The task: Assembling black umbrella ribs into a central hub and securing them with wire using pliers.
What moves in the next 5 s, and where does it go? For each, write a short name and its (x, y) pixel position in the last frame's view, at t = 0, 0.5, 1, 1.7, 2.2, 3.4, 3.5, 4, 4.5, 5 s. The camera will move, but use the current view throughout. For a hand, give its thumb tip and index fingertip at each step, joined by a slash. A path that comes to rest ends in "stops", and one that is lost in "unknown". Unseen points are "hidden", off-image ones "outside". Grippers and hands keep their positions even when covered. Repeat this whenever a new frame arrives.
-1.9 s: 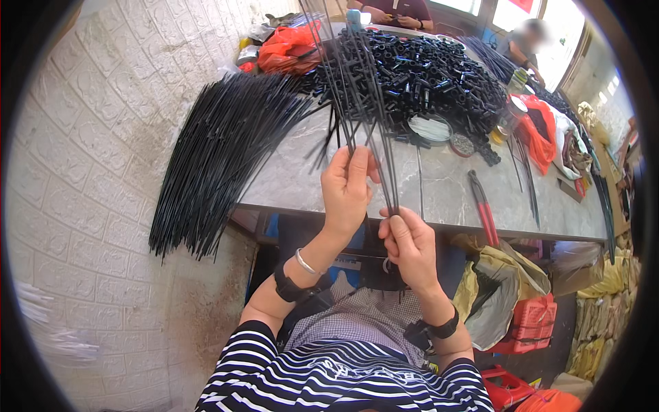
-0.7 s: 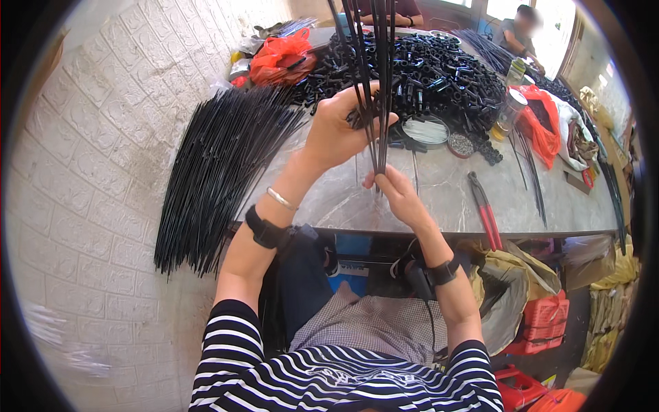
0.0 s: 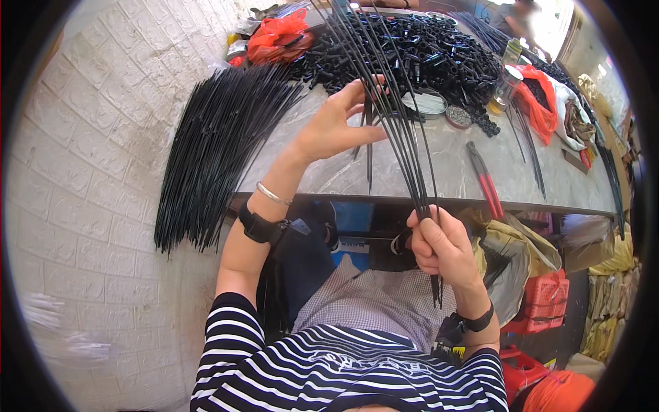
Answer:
bundle of black umbrella ribs: (393, 134) (380, 148) (389, 142) (400, 157) (406, 165) (365, 203) (361, 201) (373, 205) stops
left hand: (383, 135)/(381, 79) (380, 120)/(385, 95) (395, 135)/(407, 118) (383, 143)/(395, 133) (410, 178)/(424, 172) (377, 228)/(386, 219) (376, 226)/(383, 220) (382, 218)/(400, 214) stops
right hand: (424, 220)/(411, 224) (403, 249)/(392, 248) (409, 232)/(394, 228) (421, 234)/(404, 234) (424, 245)/(406, 243) (367, 231)/(360, 224) (366, 230)/(360, 224) (395, 245)/(396, 243) (362, 150)/(392, 131) (376, 155)/(383, 142)

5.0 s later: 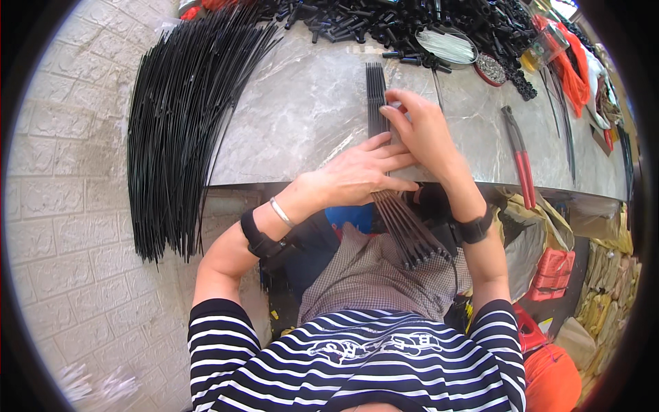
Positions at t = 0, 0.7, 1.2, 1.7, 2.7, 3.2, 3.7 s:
bundle of black umbrella ribs: (383, 175) (372, 177) (379, 177) (354, 188) stops
thin silver wire: hidden hidden hidden hidden (442, 40) (371, 72) (366, 74)
left hand: (393, 195)/(418, 187) (388, 189)/(419, 182) (387, 188)/(420, 182) (359, 200)/(395, 198) (356, 199)/(396, 194) (358, 198)/(395, 191) (362, 199)/(396, 192)
right hand: (385, 113)/(393, 95) (457, 187)/(455, 162) (434, 136)/(433, 124) (367, 139)/(365, 118) (447, 44)/(447, 39) (386, 71)/(380, 69) (380, 70)/(375, 69)

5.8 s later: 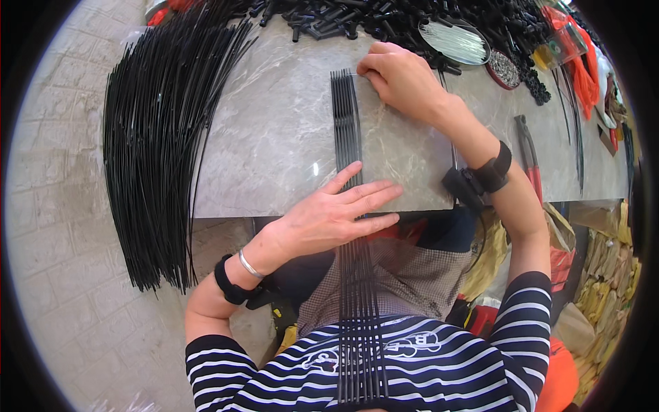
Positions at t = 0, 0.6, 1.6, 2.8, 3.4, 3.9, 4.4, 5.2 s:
thin silver wire: hidden hidden hidden hidden hidden hidden (443, 36) (360, 66)
left hand: (357, 225)/(396, 216) (354, 223)/(395, 216) (356, 223)/(391, 216) (354, 224)/(383, 217) (354, 225)/(381, 218) (353, 224)/(378, 218) stops
right hand: (377, 73)/(366, 71) (369, 69)/(362, 67) (365, 68)/(359, 65) (382, 72)/(373, 67) (357, 68)/(348, 65) (430, 29)/(425, 21) (452, 40)/(451, 38) (385, 62)/(374, 60)

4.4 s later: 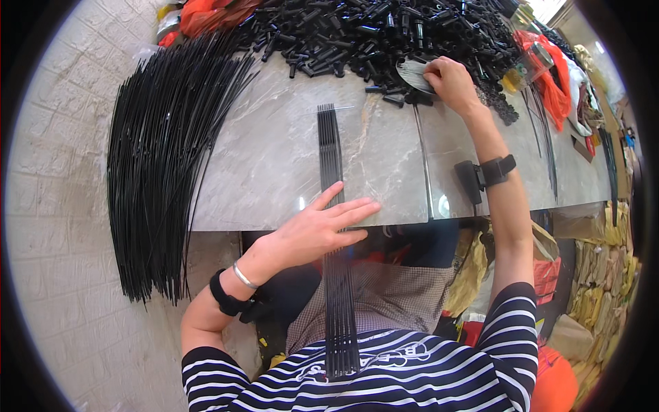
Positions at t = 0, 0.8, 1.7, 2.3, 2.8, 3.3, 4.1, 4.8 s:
thin silver wire: (420, 71) (344, 100) (340, 102) (337, 102) (337, 102) (346, 101) (347, 101) (341, 102)
right hand: (429, 74)/(428, 72) (368, 97)/(359, 95) (356, 96)/(350, 94) (358, 101)/(351, 98) (350, 95)/(346, 94) (367, 94)/(361, 88) (375, 100)/(358, 86) (370, 99)/(358, 91)

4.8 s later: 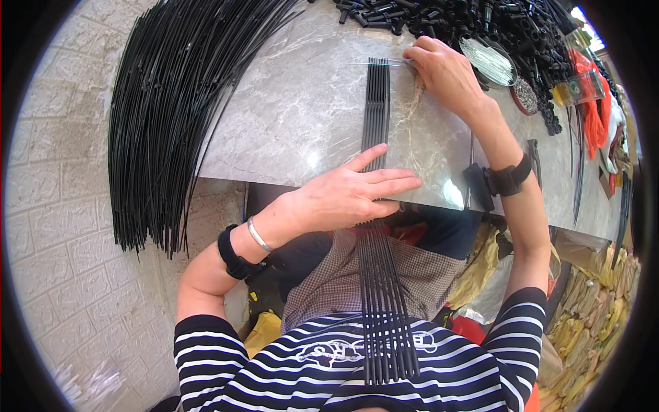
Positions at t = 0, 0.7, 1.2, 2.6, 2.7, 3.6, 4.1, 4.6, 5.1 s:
bundle of black umbrella ribs: (372, 201) (372, 201) hidden (372, 198) (371, 198) (377, 206) (379, 215) (377, 236) (386, 210)
thin silver wire: (392, 61) (380, 59) (376, 59) (375, 59) (372, 59) (378, 59) stops
right hand: (421, 67)/(410, 55) (404, 58)/(401, 55) (401, 53)/(391, 47) (416, 73)/(399, 52) (413, 74)/(396, 52) (376, 282)/(361, 265) (379, 303)/(366, 300) (375, 303)/(371, 284) (487, 60)/(485, 49)

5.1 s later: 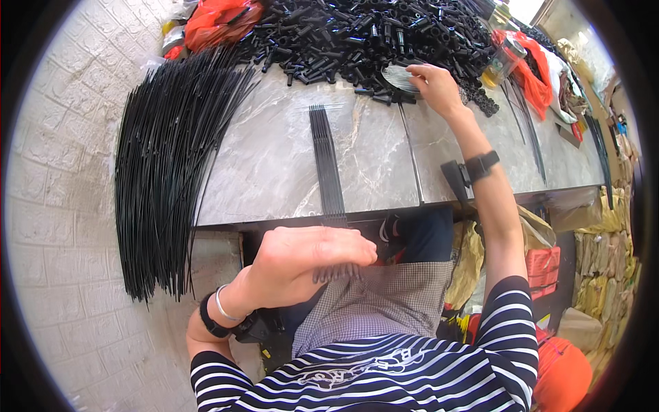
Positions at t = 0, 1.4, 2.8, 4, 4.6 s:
bundle of black umbrella ribs: (333, 206) (333, 205) (332, 214) (342, 184) (322, 198)
thin silver wire: (405, 73) (382, 231) (369, 238) hidden (309, 271)
left hand: (350, 266)/(362, 256) (354, 224)/(371, 214) (359, 234)/(378, 216) (365, 233)/(376, 202) (343, 230)/(362, 218)
right hand: (412, 76)/(409, 68) (424, 240)/(409, 236) (409, 238)/(398, 235) (354, 262)/(334, 256) (404, 229)/(422, 143)

